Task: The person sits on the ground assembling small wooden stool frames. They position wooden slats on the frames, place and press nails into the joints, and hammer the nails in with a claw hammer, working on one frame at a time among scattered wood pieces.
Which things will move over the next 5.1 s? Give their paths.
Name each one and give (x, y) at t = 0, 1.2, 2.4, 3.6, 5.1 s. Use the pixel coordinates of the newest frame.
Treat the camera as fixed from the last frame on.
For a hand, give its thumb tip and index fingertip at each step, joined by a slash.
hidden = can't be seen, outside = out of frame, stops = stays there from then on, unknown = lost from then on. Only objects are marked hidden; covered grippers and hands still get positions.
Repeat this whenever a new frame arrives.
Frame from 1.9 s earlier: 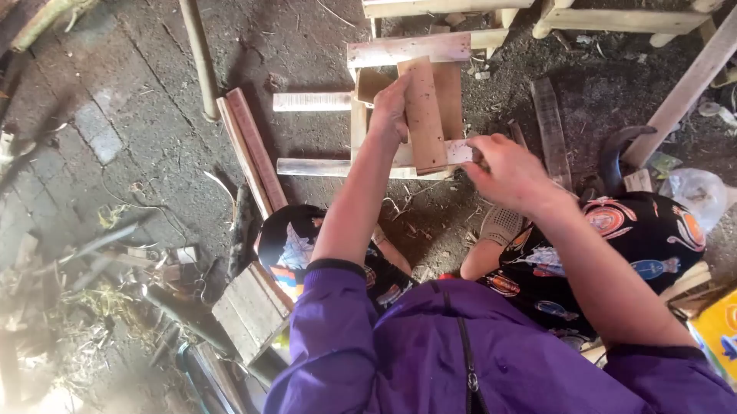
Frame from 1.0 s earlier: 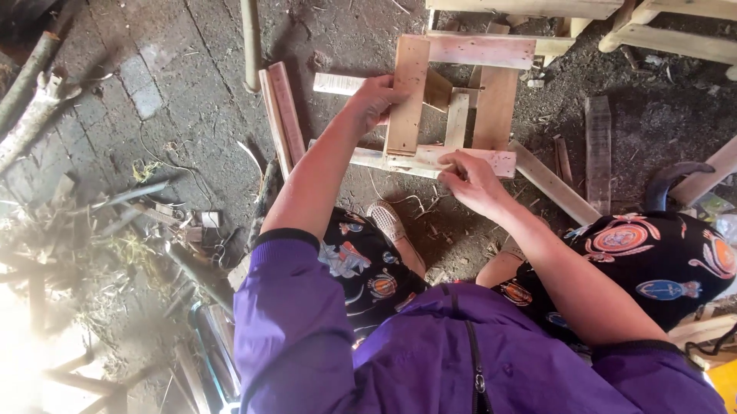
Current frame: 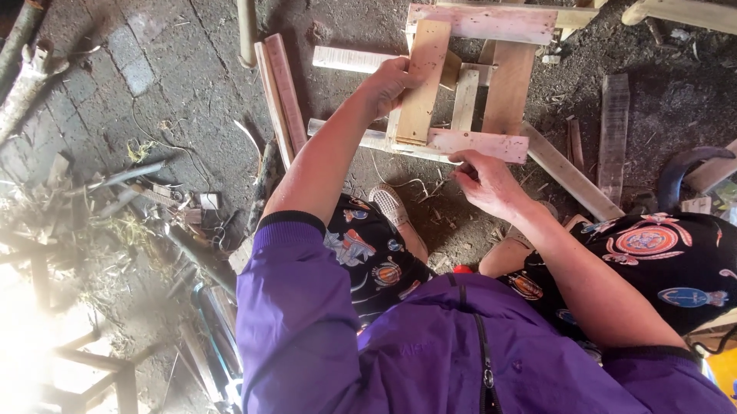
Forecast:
short yellowish wooden slat: (423, 80) (414, 76) (432, 72) (422, 69) (435, 69)
unfinished wooden stool frame: (458, 87) (468, 85) (474, 87) (473, 85) (463, 87)
left hand: (425, 79)/(423, 68) (432, 88)/(404, 45) (447, 85)/(434, 48) (435, 79)/(422, 42) (451, 74)/(429, 44)
right hand: (456, 179)/(450, 161) (471, 174)/(466, 154) (479, 181)/(475, 160) stops

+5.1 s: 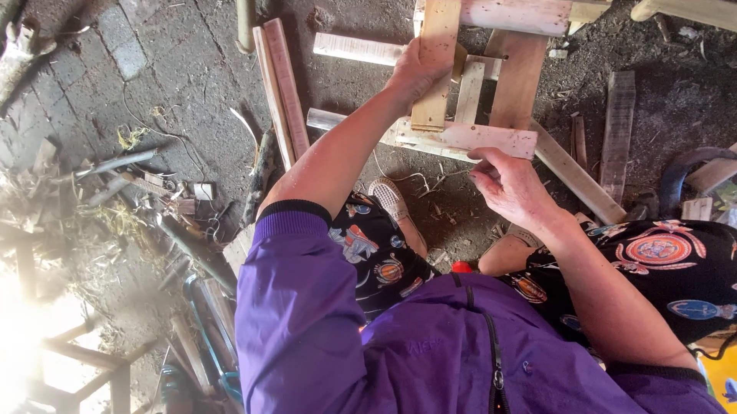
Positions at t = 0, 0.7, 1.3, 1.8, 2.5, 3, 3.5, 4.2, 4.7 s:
short yellowish wooden slat: (435, 63) (434, 62) (435, 60) (429, 62) (440, 62) (482, 79) (560, 119) (500, 128) (469, 80)
left hand: (451, 68)/(429, 37) (450, 61)/(430, 28) (450, 63)/(432, 34) (442, 67)/(427, 40) (444, 62)/(427, 50) (487, 83)/(476, 72) (432, 76)/(423, 62) (394, 150)/(394, 138) (417, 117)/(425, 99)
right hand: (475, 177)/(470, 157) (475, 173)/(471, 152) (484, 170)/(482, 147) (519, 160)/(515, 131) (497, 164)/(495, 139) (508, 139)/(522, 108) (555, 137)/(560, 121) (492, 155)/(500, 134) (462, 109)/(472, 90)

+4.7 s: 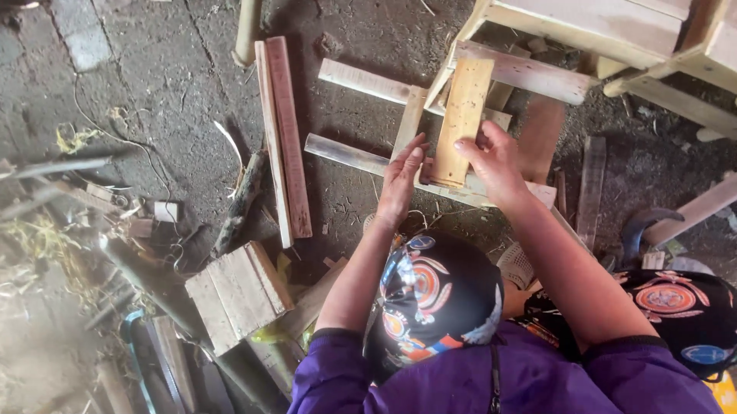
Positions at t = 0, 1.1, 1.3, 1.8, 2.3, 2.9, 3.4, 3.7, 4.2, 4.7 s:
short yellowish wooden slat: (462, 121) (475, 102) (483, 109) (472, 104) (475, 101) (486, 111) (483, 98) (478, 98) (470, 102) (446, 141)
unfinished wooden stool frame: (481, 129) (456, 125) (455, 125) (454, 124) (454, 122) (456, 124) (458, 116) (459, 115) (451, 116) (451, 116)
left hand: (418, 149)/(422, 133) (475, 173)/(447, 120) (473, 182)/(446, 125) (461, 170)/(444, 128) (458, 168)/(447, 130) (460, 178)/(441, 134) (453, 180)/(438, 135) (454, 179)/(443, 137) (451, 166)/(444, 143) (422, 132)/(427, 125)
right hand: (455, 146)/(463, 130) (470, 130)/(481, 115) (480, 132)/(490, 119) (472, 129)/(480, 115) (478, 126)/(485, 110) (487, 129)/(494, 113) (483, 119)/(492, 101) (476, 119)/(486, 100) (470, 125)/(478, 108) (454, 144)/(463, 120)

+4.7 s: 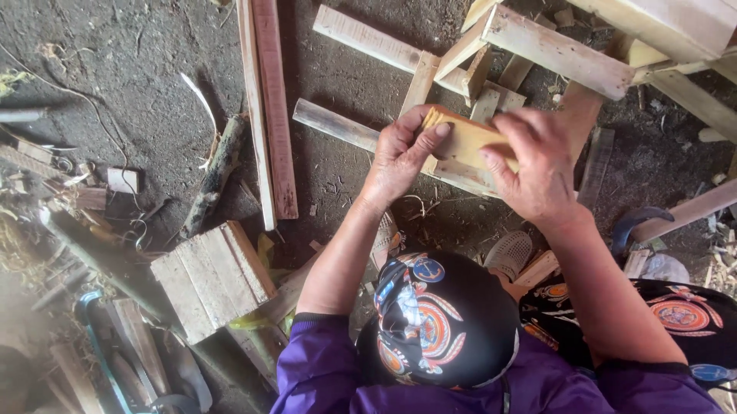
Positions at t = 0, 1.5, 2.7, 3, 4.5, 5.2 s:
short yellowish wooden slat: (472, 139) (520, 88) (505, 97) (530, 93) (430, 200) (397, 202)
claw hammer: hidden hidden hidden hidden (594, 248) outside
left hand: (446, 128)/(452, 118) (495, 165)/(491, 109) (483, 165)/(460, 107) (493, 174)/(482, 88) (411, 214)/(422, 188) (426, 86)/(413, 62)
right hand: (481, 142)/(493, 115) (524, 94)/(513, 86) (496, 109)/(511, 79) (502, 143)/(525, 99) (580, 264)/(578, 268) (699, 216)/(706, 207)

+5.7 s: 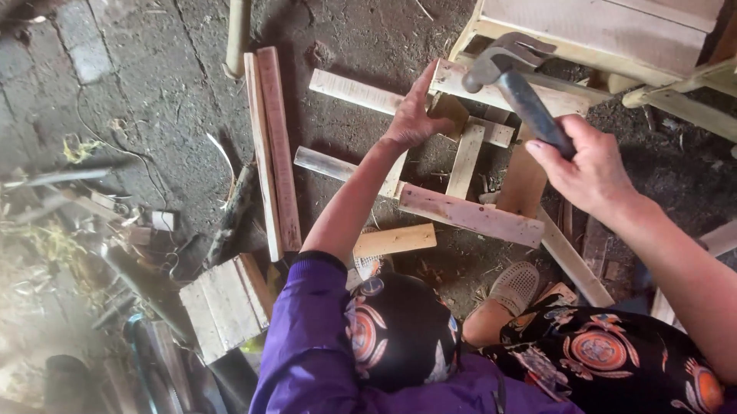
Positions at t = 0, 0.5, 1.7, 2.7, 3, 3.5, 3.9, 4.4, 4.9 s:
unfinished wooden stool frame: (463, 155) (465, 158) (468, 158) (468, 154) (467, 149) (469, 148) (465, 151) (476, 148) (487, 144)
claw hammer: (530, 103) (498, 81) (488, 82) (492, 74) (507, 54) (509, 55) (513, 57) (522, 45) (624, 49)
left hand: (454, 129)/(435, 60) (458, 109)/(447, 56) (463, 108)/(456, 60) (463, 104)/(460, 60) (464, 102)/(460, 55) (466, 102)/(465, 57) (462, 107)/(452, 49) (469, 101)/(475, 49) (478, 123)/(450, 70)
right hand: (536, 147)/(552, 148) (521, 140)/(534, 134) (515, 126)/(532, 127) (519, 124)/(534, 122) (532, 114)/(546, 120) (534, 114)/(549, 117) (536, 116)/(552, 122) (541, 112)/(560, 116) (617, 124)/(629, 126)

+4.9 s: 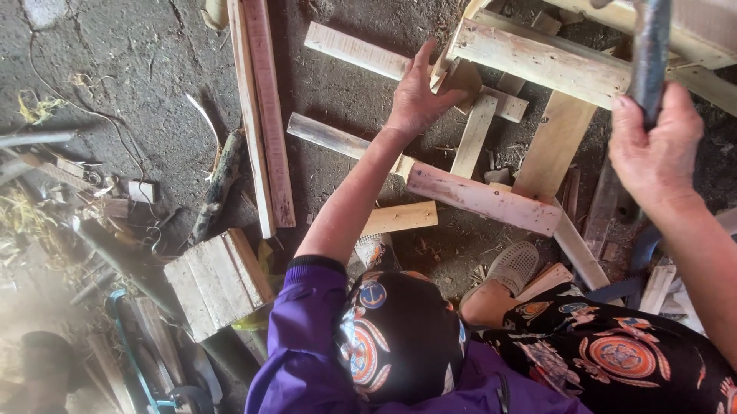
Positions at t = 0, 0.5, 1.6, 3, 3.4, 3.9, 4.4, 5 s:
short yellowish wooden slat: (397, 219) (397, 219) (346, 248) (456, 115) (455, 114) (458, 113) (458, 110) (433, 164)
unfinished wooden stool frame: (474, 127) (461, 137) stops
claw hammer: (649, 60) (665, 151) (549, 263) stops
left hand: (466, 98)/(432, 37) (380, 194)/(369, 171) (330, 254)/(328, 227) (439, 134)/(431, 90) (435, 130)/(430, 90) (438, 131)/(435, 90) (435, 123)/(434, 87) (417, 167)/(433, 132)
right hand: (620, 97)/(633, 101) (642, 176)/(646, 180) unknown

